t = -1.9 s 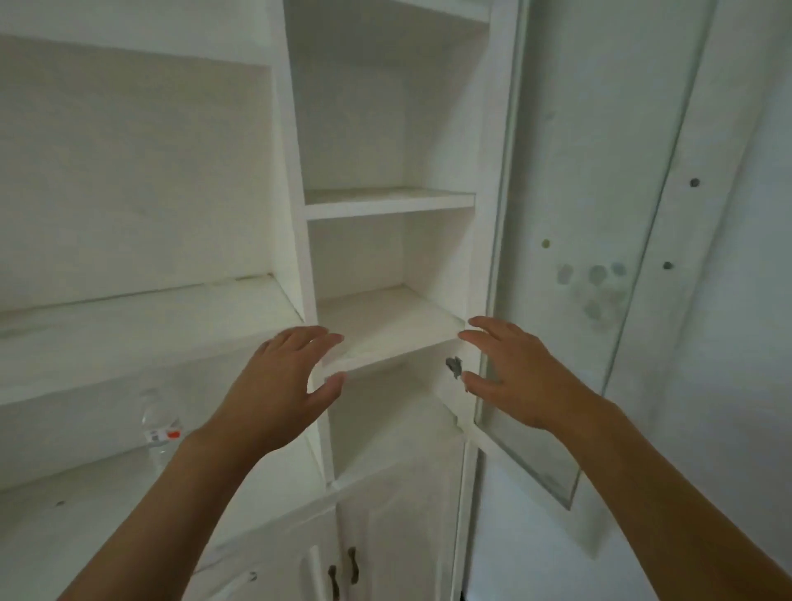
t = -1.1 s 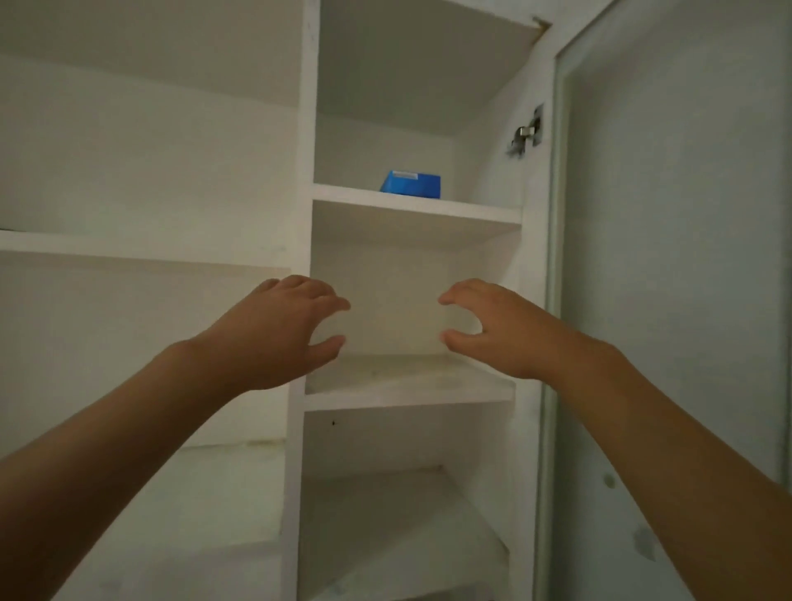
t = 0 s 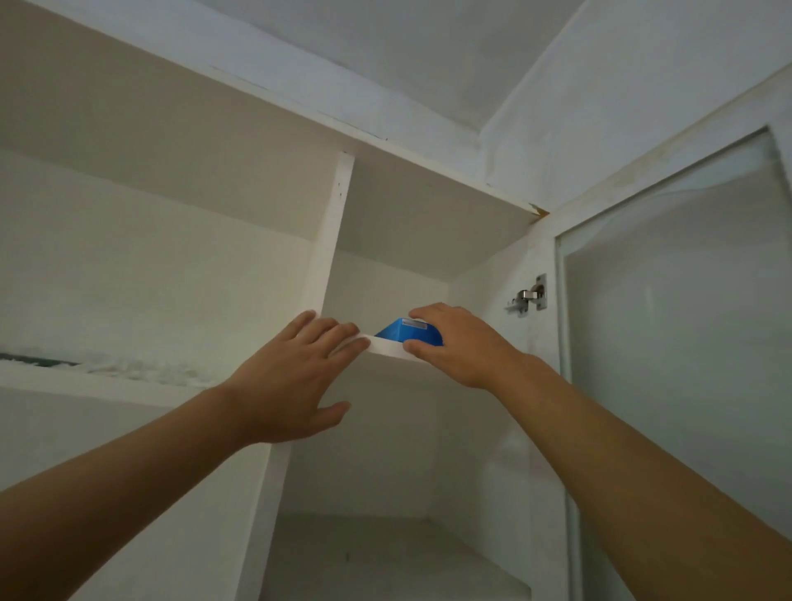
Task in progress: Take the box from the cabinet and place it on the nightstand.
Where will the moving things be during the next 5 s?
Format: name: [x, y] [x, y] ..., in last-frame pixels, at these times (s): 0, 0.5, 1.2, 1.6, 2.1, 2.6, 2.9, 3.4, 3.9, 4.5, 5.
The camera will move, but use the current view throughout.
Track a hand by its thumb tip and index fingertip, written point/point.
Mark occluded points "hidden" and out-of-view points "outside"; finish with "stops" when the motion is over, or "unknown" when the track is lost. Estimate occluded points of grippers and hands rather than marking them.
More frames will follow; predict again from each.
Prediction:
blue and white Anker box: [411, 331] [404, 331] [418, 337] [405, 335] [428, 337] [445, 336] [446, 341] [454, 337] [472, 339] [532, 551] outside
left hand: [355, 401]/[363, 340] [357, 408]/[365, 340] [356, 413]/[364, 345] [357, 413]/[363, 344] [358, 414]/[362, 344] [360, 410]/[363, 346] [361, 408]/[362, 347] [360, 410]/[362, 352] [362, 407]/[361, 355] outside/[362, 535] outside
right hand: [409, 341]/[411, 313] [395, 342]/[404, 333] [446, 327]/[451, 324] [408, 331]/[431, 347] [446, 336]/[465, 350] [466, 351]/[478, 343] [468, 350]/[489, 353] [465, 344]/[484, 337] [486, 360]/[511, 327] outside/[615, 539] outside

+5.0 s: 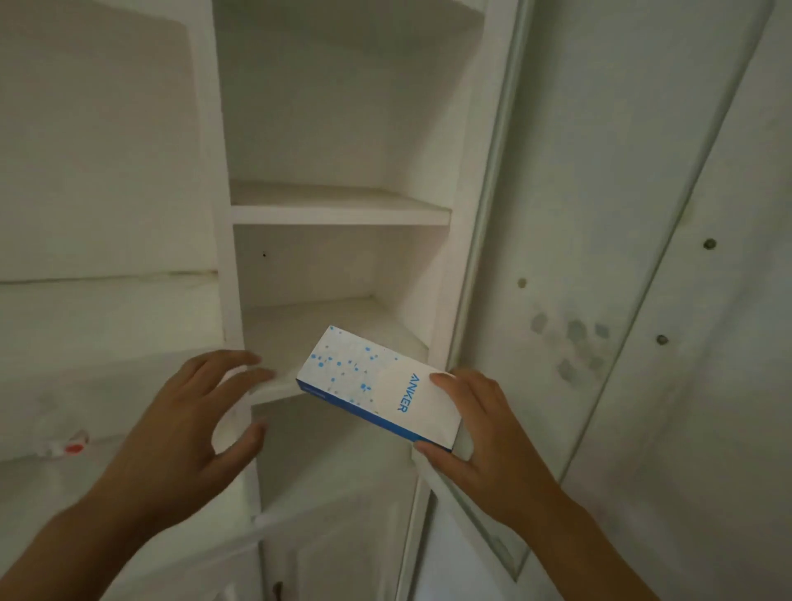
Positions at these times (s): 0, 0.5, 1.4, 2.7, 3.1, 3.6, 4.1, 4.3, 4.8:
blue and white Anker box: [380, 385] [282, 577] hidden hidden hidden hidden hidden hidden hidden
left hand: [266, 418]/[275, 377] outside unknown
right hand: [419, 438]/[434, 375] outside/[328, 523] unknown

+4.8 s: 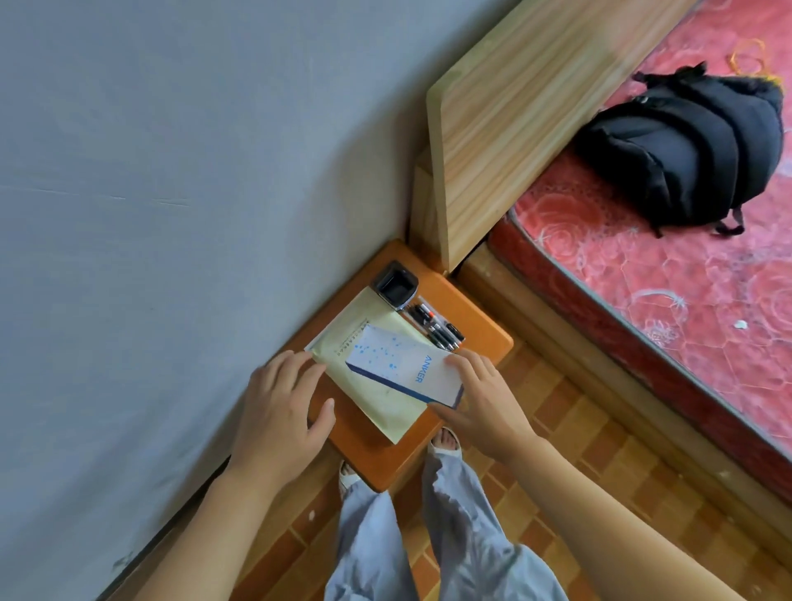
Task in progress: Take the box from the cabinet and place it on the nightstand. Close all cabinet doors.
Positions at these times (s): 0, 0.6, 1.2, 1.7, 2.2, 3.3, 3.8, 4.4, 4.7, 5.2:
blue and white Anker box: [405, 366] [387, 353] [386, 372] [386, 372] [386, 372] [386, 372] hidden hidden hidden hidden
left hand: [327, 400]/[320, 373] [316, 403]/[314, 379] [336, 392]/[334, 365] [319, 395]/[312, 353] [260, 404]/[233, 335] outside unknown
right hand: [426, 402]/[442, 356] [396, 386]/[415, 358] [415, 409]/[433, 379] [467, 424]/[484, 371] [491, 439]/[522, 359] outside unknown

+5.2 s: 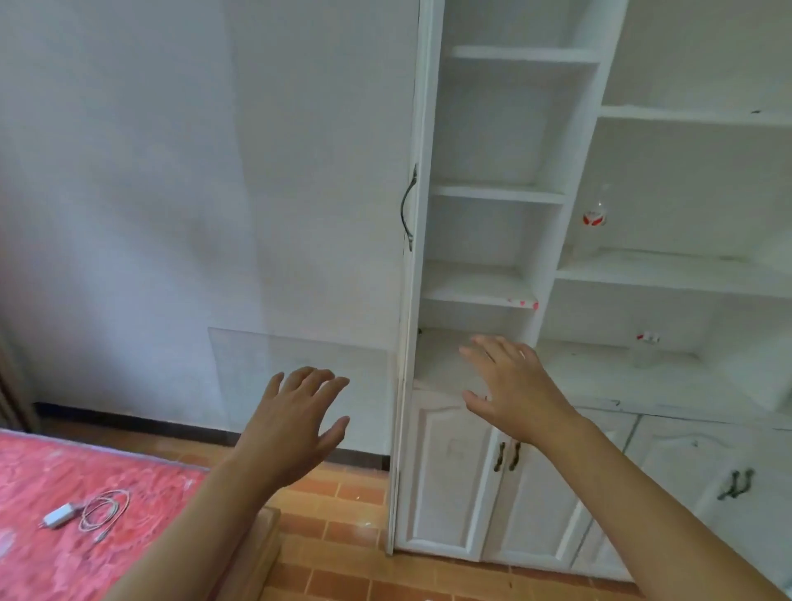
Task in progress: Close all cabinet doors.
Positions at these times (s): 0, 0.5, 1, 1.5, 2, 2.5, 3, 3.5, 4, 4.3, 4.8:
white glass cabinet door with butterfly sticker: [418, 211] [418, 211] [416, 209] [456, 217] [483, 223] [487, 221] [481, 215] [479, 208] [473, 205] stops
left hand: [346, 415]/[343, 382] [388, 333]/[385, 302] [398, 324]/[405, 294] [434, 317]/[450, 291] [477, 316]/[494, 291] [509, 301]/[523, 278] [508, 282]/[519, 263] [503, 270]/[509, 257] [498, 266]/[506, 254] stops
right hand: [465, 391]/[466, 350] [453, 299]/[441, 261] [449, 282]/[436, 241] [483, 281]/[481, 236] [534, 274]/[531, 239] [569, 263]/[568, 234] [574, 253]/[573, 230] [565, 255]/[571, 225] [556, 256]/[564, 222] stops

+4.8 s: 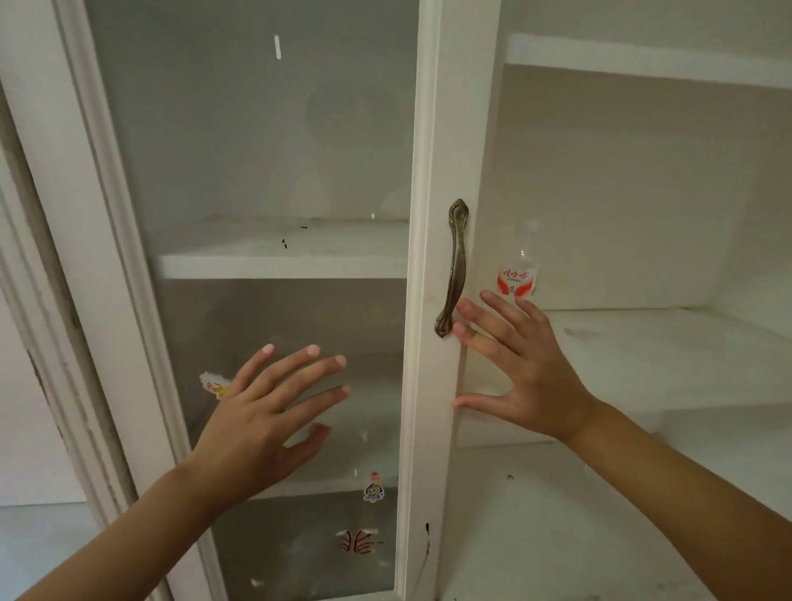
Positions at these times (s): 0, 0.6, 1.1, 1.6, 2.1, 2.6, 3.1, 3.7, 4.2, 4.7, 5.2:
white glass cabinet door with butterfly sticker: [287, 266] [308, 292] [308, 292] hidden hidden hidden hidden hidden hidden hidden hidden
left hand: [324, 420]/[343, 385] [347, 556]/[365, 496] outside/[678, 597] outside outside outside outside outside outside outside outside
right hand: [452, 393]/[457, 320] [527, 548]/[520, 475] outside unknown

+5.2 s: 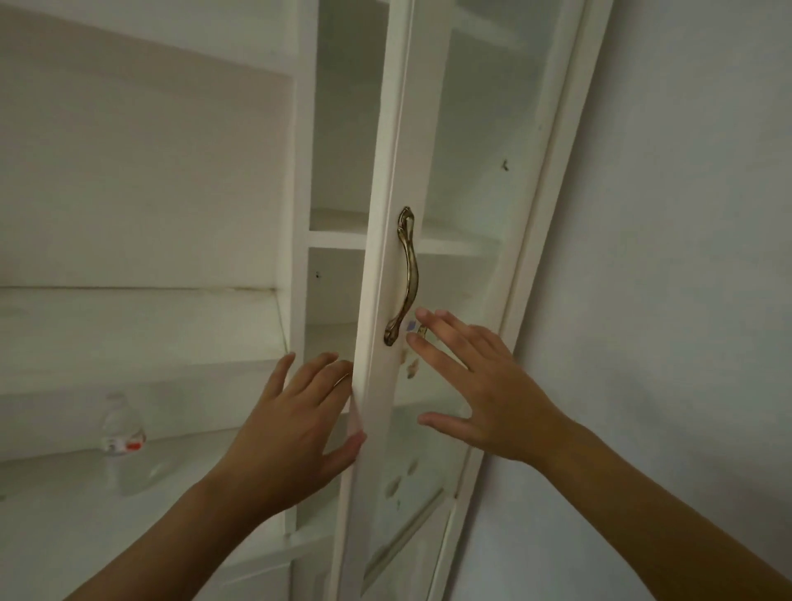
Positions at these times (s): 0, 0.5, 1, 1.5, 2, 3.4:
white glass cabinet door with cartoon stickers: [455, 254] [427, 249] [425, 247] [424, 250] [423, 252] [416, 256]
left hand: [362, 435]/[351, 382] [320, 402]/[312, 361] [306, 370]/[274, 332] [312, 367]/[284, 337] [310, 365]/[283, 335] [305, 374]/[280, 353]
right hand: [417, 413]/[416, 328] [376, 380]/[379, 307] [372, 358]/[369, 306] [363, 353]/[365, 303] [358, 352]/[364, 302] [379, 381]/[372, 345]

